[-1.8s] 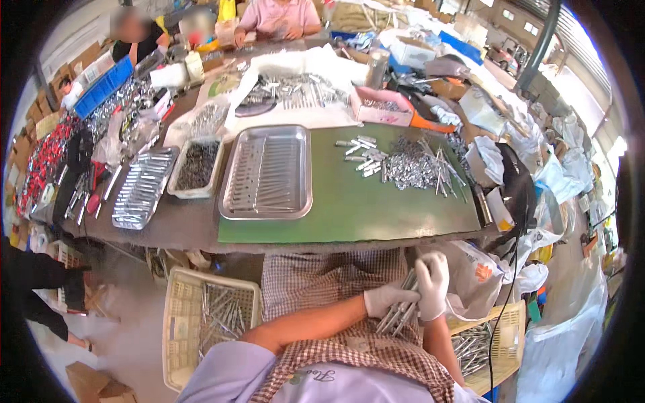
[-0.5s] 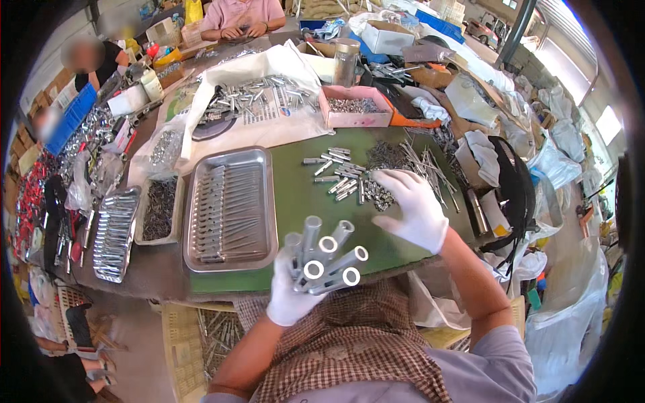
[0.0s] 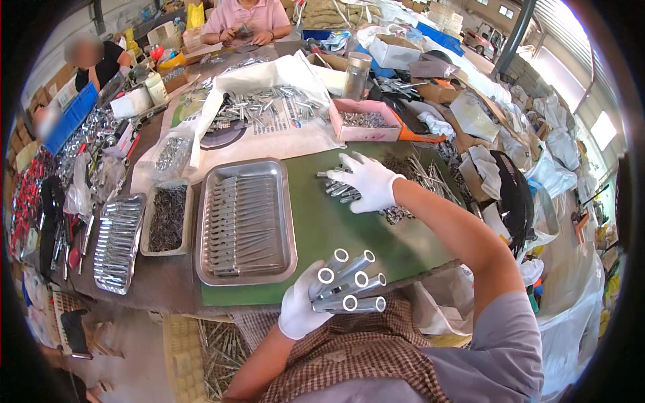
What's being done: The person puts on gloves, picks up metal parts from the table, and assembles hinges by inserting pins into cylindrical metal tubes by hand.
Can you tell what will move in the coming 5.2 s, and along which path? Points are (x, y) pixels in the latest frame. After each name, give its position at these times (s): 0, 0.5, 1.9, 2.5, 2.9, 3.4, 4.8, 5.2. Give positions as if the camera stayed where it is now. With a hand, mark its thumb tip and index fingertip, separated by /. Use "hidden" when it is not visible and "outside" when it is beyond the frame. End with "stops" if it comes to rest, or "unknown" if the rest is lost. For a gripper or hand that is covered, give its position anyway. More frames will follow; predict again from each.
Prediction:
bundle of metal tubes: (343, 285) (336, 289) (344, 290) (352, 294) (348, 280) (355, 279) (322, 272) (337, 258)
bunch of short metal cylinders: (343, 184) (332, 173) (341, 178) (354, 185) (350, 179) (352, 170) hidden hidden
left hand: (339, 303)/(317, 266) (321, 286)/(318, 279) (335, 300)/(323, 274) (341, 304)/(328, 278) (347, 299)/(319, 262) (346, 300)/(322, 265) (335, 294)/(298, 262) (345, 285)/(304, 249)
right hand: (354, 205)/(332, 175) (328, 187)/(318, 169) (326, 163)/(331, 159) (355, 169)/(348, 148) (362, 185)/(361, 167) (346, 136)/(344, 133) (354, 231)/(350, 225) (296, 168)/(297, 161)

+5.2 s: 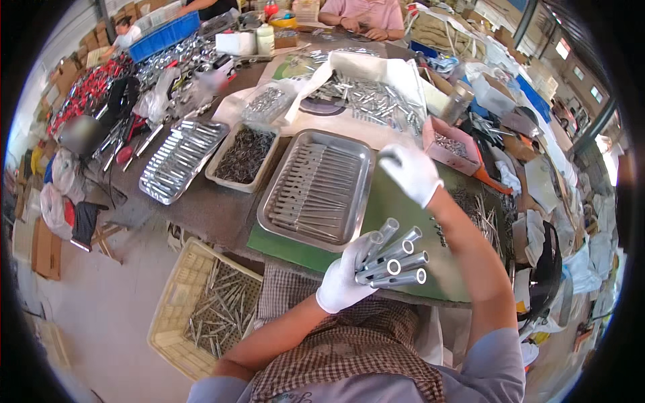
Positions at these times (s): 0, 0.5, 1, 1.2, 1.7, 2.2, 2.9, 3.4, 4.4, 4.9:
bundle of metal tubes: (388, 257) (352, 266) (352, 260) (356, 262) (358, 268) (361, 266) (351, 261) (358, 261) (361, 271) (366, 269)
metal pin with thick head: (304, 230) (304, 223) (321, 189) (365, 176) (339, 229) (340, 219) (343, 224) (337, 223) (359, 235) hidden
metal pin with thick head: hidden hidden hidden hidden hidden hidden hidden hidden (287, 209) (319, 201)
left hand: (382, 286)/(364, 236) (317, 244)/(333, 241) (325, 255)/(337, 245) (355, 275)/(329, 239) (357, 283)/(335, 241) (356, 279)/(338, 240) (353, 272)/(329, 237) (355, 275)/(334, 236) (353, 282)/(338, 247) (339, 266)/(340, 251)
right hand: (385, 163)/(387, 157) (304, 226)/(305, 216) (325, 196)/(322, 170) (385, 170)/(398, 92) (351, 241)/(347, 200) (353, 233)/(347, 197) (351, 234)/(347, 202) (353, 233)/(346, 198) (351, 218)/(334, 196) (323, 196)/(330, 194)

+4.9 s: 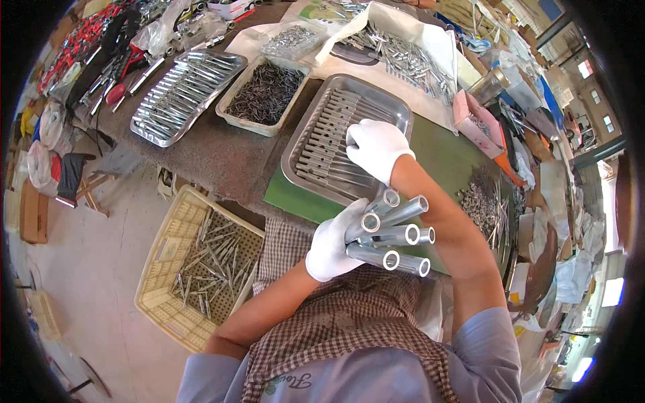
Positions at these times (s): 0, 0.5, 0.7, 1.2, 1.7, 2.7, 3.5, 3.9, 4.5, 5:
bundle of metal tubes: (387, 233) (375, 227) (368, 224) (371, 221) (378, 225) (381, 231) (380, 227) (375, 214) stops
metal pin with thick head: (345, 152) (429, 166) (430, 184) (425, 180) (467, 171) (436, 192) hidden hidden hidden hidden
metal pin with thick head: hidden hidden hidden hidden hidden (345, 153) (338, 149) (339, 136) (442, 186) (423, 211)
left hand: (359, 226)/(361, 210) (342, 205)/(359, 200) (330, 198)/(346, 196) (333, 199)/(352, 196) (343, 209)/(362, 199) (356, 217)/(371, 204) (366, 223)/(368, 212) (376, 235)/(364, 198) (354, 200)/(373, 187) (382, 236)/(368, 194)
right hand: (352, 148)/(357, 147) (439, 180)/(439, 179) (440, 196)/(441, 195) (433, 190)/(432, 178) (471, 173)/(467, 145) (427, 211)/(418, 187) (337, 148)/(339, 141) (344, 146)/(337, 128) (437, 208)/(442, 173) (415, 219)/(408, 195)

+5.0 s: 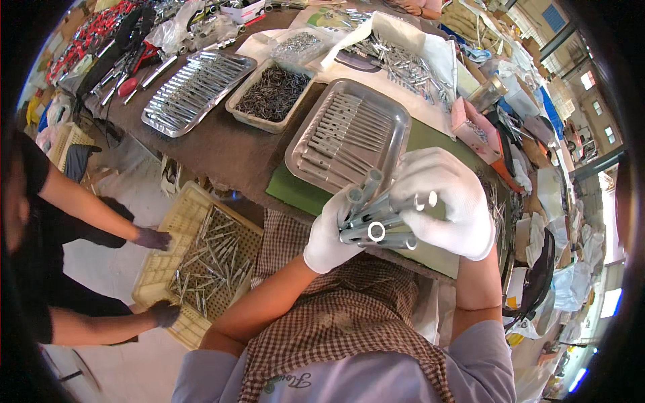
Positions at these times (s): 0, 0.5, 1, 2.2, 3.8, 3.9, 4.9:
metal pin with thick head: (338, 158) (335, 158) (334, 144) (434, 186) hidden hidden hidden
metal pin with thick head: hidden hidden hidden (342, 149) (338, 151) (336, 151) (468, 169)
left hand: (378, 233)/(365, 192) (372, 229)/(358, 191) (347, 207)/(357, 188) (376, 232)/(348, 181) (338, 207)/(349, 188) (345, 206)/(353, 185) (378, 227)/(346, 181)
right hand: (407, 209)/(399, 183) (339, 155)/(335, 145) (341, 156)/(339, 136) (426, 200)/(441, 157) (331, 156)/(338, 149) (332, 156)/(341, 149) (473, 173)/(500, 89)

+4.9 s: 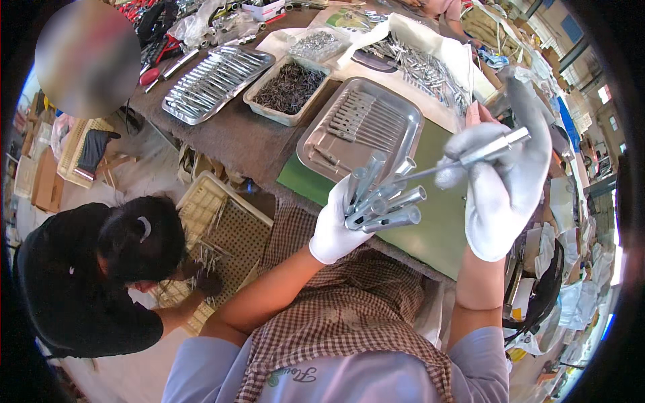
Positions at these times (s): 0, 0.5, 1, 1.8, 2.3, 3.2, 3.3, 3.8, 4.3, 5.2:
bundle of metal tubes: (379, 196) (389, 211) (392, 214) (385, 203) (375, 195) (325, 199) (326, 198) (321, 203) (377, 205) (371, 194)
metal pin with thick head: (469, 156) (391, 160) (384, 179) hidden hidden hidden hidden hidden hidden hidden
metal pin with thick head: (360, 140) (360, 140) (360, 140) (352, 141) (458, 147) (374, 184) (375, 183) (364, 195) hidden hidden
metal pin with thick head: hidden hidden hidden hidden (358, 126) hidden hidden hidden (364, 132) (447, 116)
left hand: (386, 223)/(357, 174) (385, 228)/(369, 180) (381, 234)/(375, 180) (381, 230)/(360, 179) (380, 222)/(356, 176) (351, 214)/(316, 171) (352, 214)/(317, 170) (351, 215)/(312, 172) (379, 226)/(360, 184) (375, 223)/(347, 176)
right hand: (478, 165)/(505, 83) (390, 179)/(383, 132) (397, 193)/(378, 165) (349, 144)/(351, 136) (466, 143)/(462, 91) (367, 195)/(378, 169) (368, 195)/(378, 170) (368, 205)/(367, 184) (379, 132)/(373, 128) (447, 123)/(454, 88)

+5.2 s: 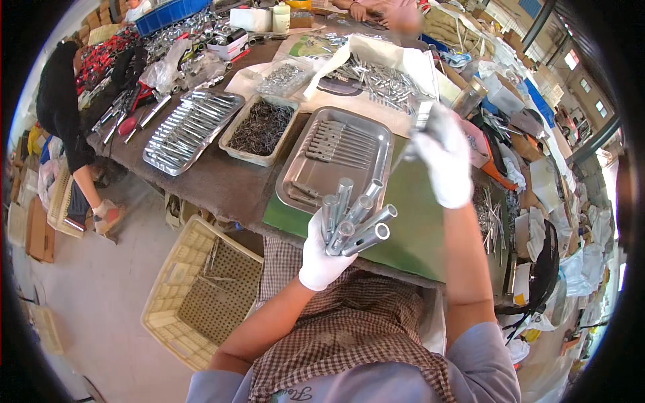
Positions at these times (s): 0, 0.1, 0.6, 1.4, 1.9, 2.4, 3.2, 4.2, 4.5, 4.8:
bundle of metal tubes: (353, 219) (353, 216) (353, 219) (295, 209) (285, 217) (297, 206) (312, 205) (445, 236) (461, 238) (422, 153)
metal pin with thick head: (413, 133) (456, 157) (395, 209) hidden hidden hidden hidden hidden hidden hidden
left hand: (361, 245)/(328, 206) (362, 243)/(326, 204) (357, 244)/(328, 207) (306, 225)/(294, 204) (267, 229)/(285, 216) (301, 218)/(299, 208) (322, 229)/(297, 195) (447, 242)/(444, 215) (447, 244)/(460, 217) (418, 163)/(428, 146)
right hand: (414, 141)/(416, 104) (463, 158)/(469, 95) (389, 225)/(385, 184) (443, 205)/(450, 186) (544, 228)/(549, 229) (400, 173)/(399, 161) (532, 254)/(538, 245) (427, 248)/(483, 195) (448, 254)/(492, 205) (450, 263)/(462, 251)

